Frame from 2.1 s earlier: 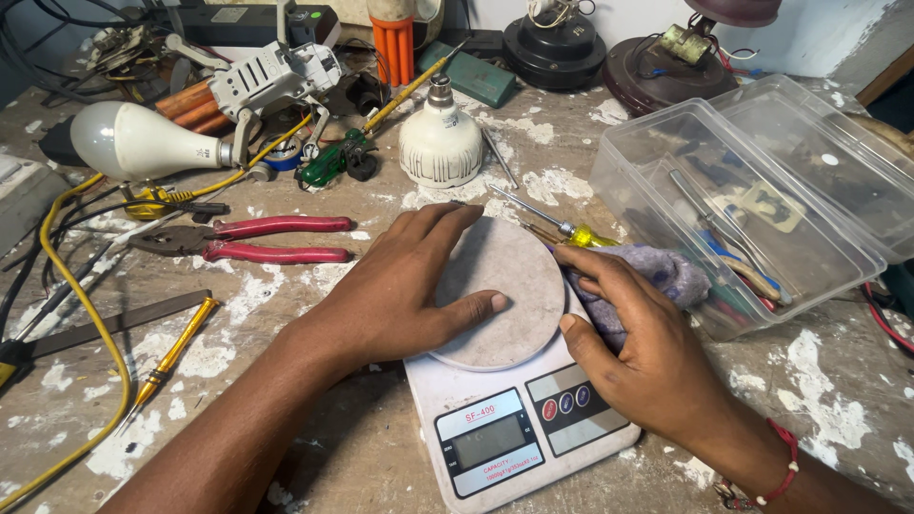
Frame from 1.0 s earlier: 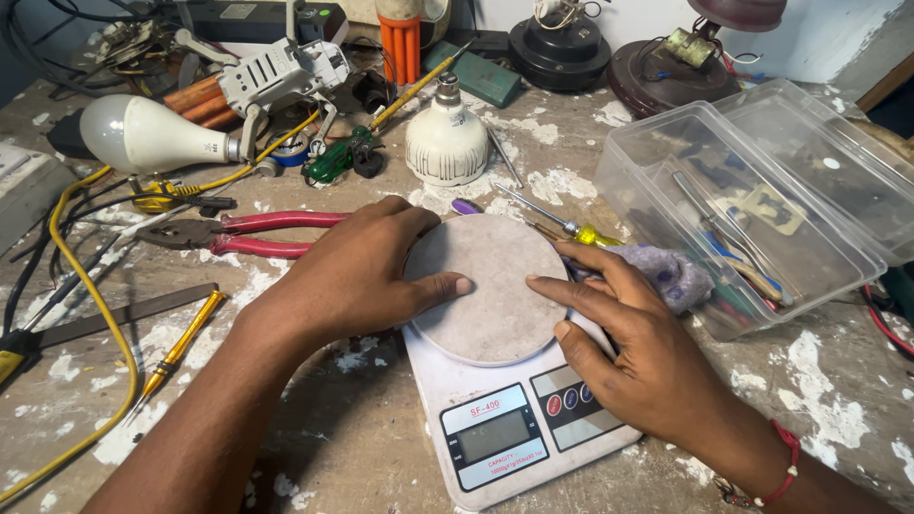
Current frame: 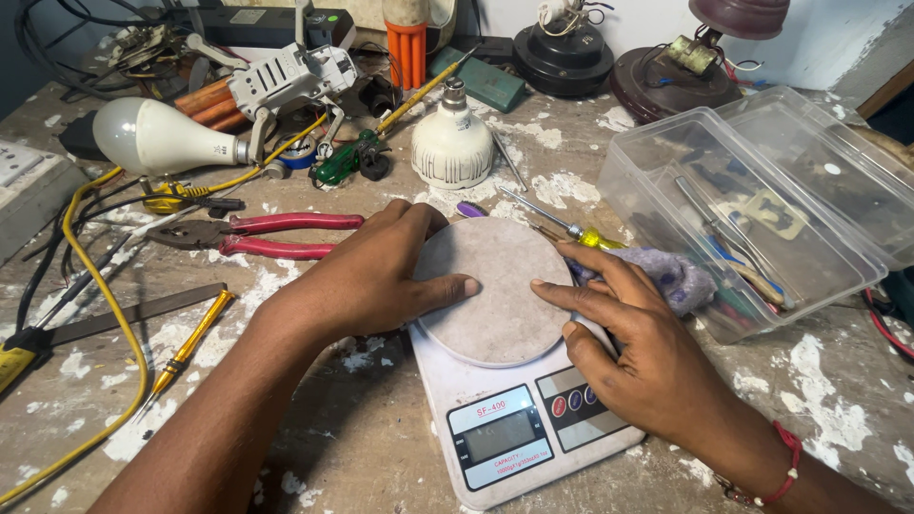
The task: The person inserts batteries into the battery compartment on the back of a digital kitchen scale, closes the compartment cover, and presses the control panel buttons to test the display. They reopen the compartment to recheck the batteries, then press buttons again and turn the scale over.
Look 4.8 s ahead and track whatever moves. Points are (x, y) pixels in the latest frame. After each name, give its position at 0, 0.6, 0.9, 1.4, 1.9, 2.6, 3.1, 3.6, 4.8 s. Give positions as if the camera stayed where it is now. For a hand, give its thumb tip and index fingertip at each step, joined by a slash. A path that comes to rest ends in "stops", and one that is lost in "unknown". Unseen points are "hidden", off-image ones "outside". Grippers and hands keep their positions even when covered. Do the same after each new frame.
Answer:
white digital kitchen scale: (516, 356) (516, 356) (506, 359) (503, 351) (520, 352) (560, 334) (607, 287) (624, 250) (583, 233)
left hand: (477, 289)/(439, 223) (484, 293)/(444, 227) (485, 291)/(448, 222) (486, 283)/(451, 219) (488, 283)/(472, 219) (488, 221)/(474, 183) (469, 212)/(491, 175) (476, 202)/(476, 190) (458, 164)/(466, 232)
right hand: (573, 331)/(540, 291) (566, 329)/(540, 286) (547, 334)/(538, 283) (566, 326)/(579, 255) (596, 283)/(566, 274) (634, 263)/(599, 241) (661, 269)/(609, 268) (672, 264)/(622, 270) (639, 295)/(575, 335)

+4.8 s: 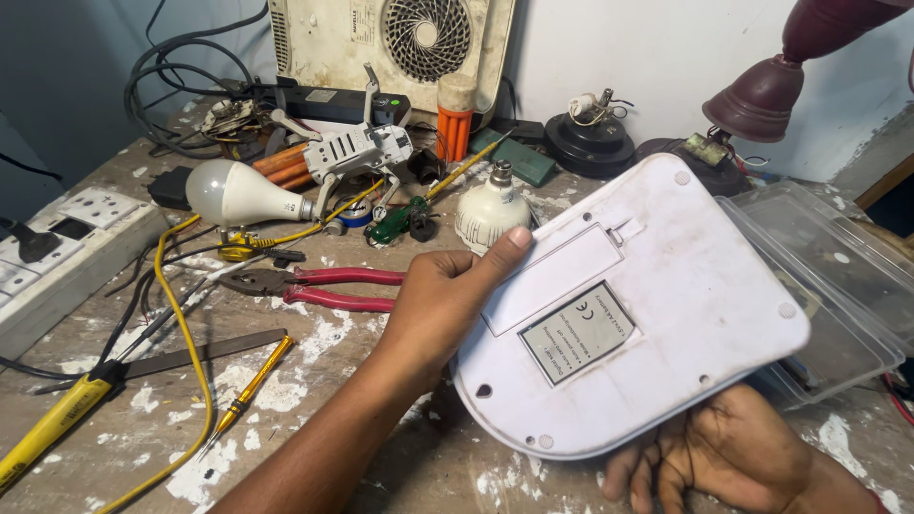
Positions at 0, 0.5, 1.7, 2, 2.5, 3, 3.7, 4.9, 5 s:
white digital kitchen scale: (621, 307) (608, 305) (626, 280) (630, 277) (626, 280) (641, 287) (639, 276) (495, 226) (505, 237)
left hand: (517, 240)/(513, 299) (533, 252)/(524, 265) (555, 278)/(532, 265) (555, 285)/(528, 267) (548, 283)/(523, 270) (562, 290)/(535, 274) (534, 271)/(523, 266) (417, 191)/(417, 196) (434, 199)/(433, 204)
right hand: (672, 368)/(608, 404) (696, 344)/(621, 389) (627, 358)/(648, 304) (624, 362)/(645, 308) (629, 357)/(639, 313) (606, 369)/(615, 339) (605, 385)/(612, 364) (646, 325)/(655, 293) (647, 323)/(655, 291)

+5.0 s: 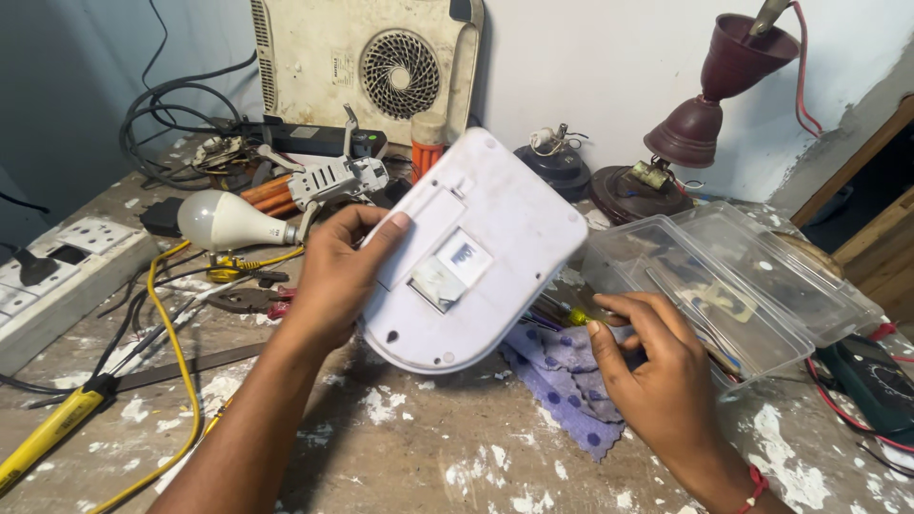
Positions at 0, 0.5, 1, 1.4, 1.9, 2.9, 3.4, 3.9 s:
white digital kitchen scale: (468, 254) (524, 273) (461, 410) (483, 386) (505, 369) (532, 344) (568, 266) (504, 293)
left hand: (404, 222)/(404, 227) (439, 252)/(441, 228) (451, 248)/(453, 221) (445, 265)/(446, 262) (459, 274)/(455, 251) (468, 317)/(462, 227) (457, 270)/(453, 217) (424, 237)/(433, 223)
right hand: (592, 325)/(598, 297) (598, 325)/(601, 300) (554, 477)/(559, 443) (572, 414)/(581, 395) (584, 391)/(615, 359) (607, 360)/(651, 338) (637, 319)/(652, 299) (594, 347)/(571, 339)

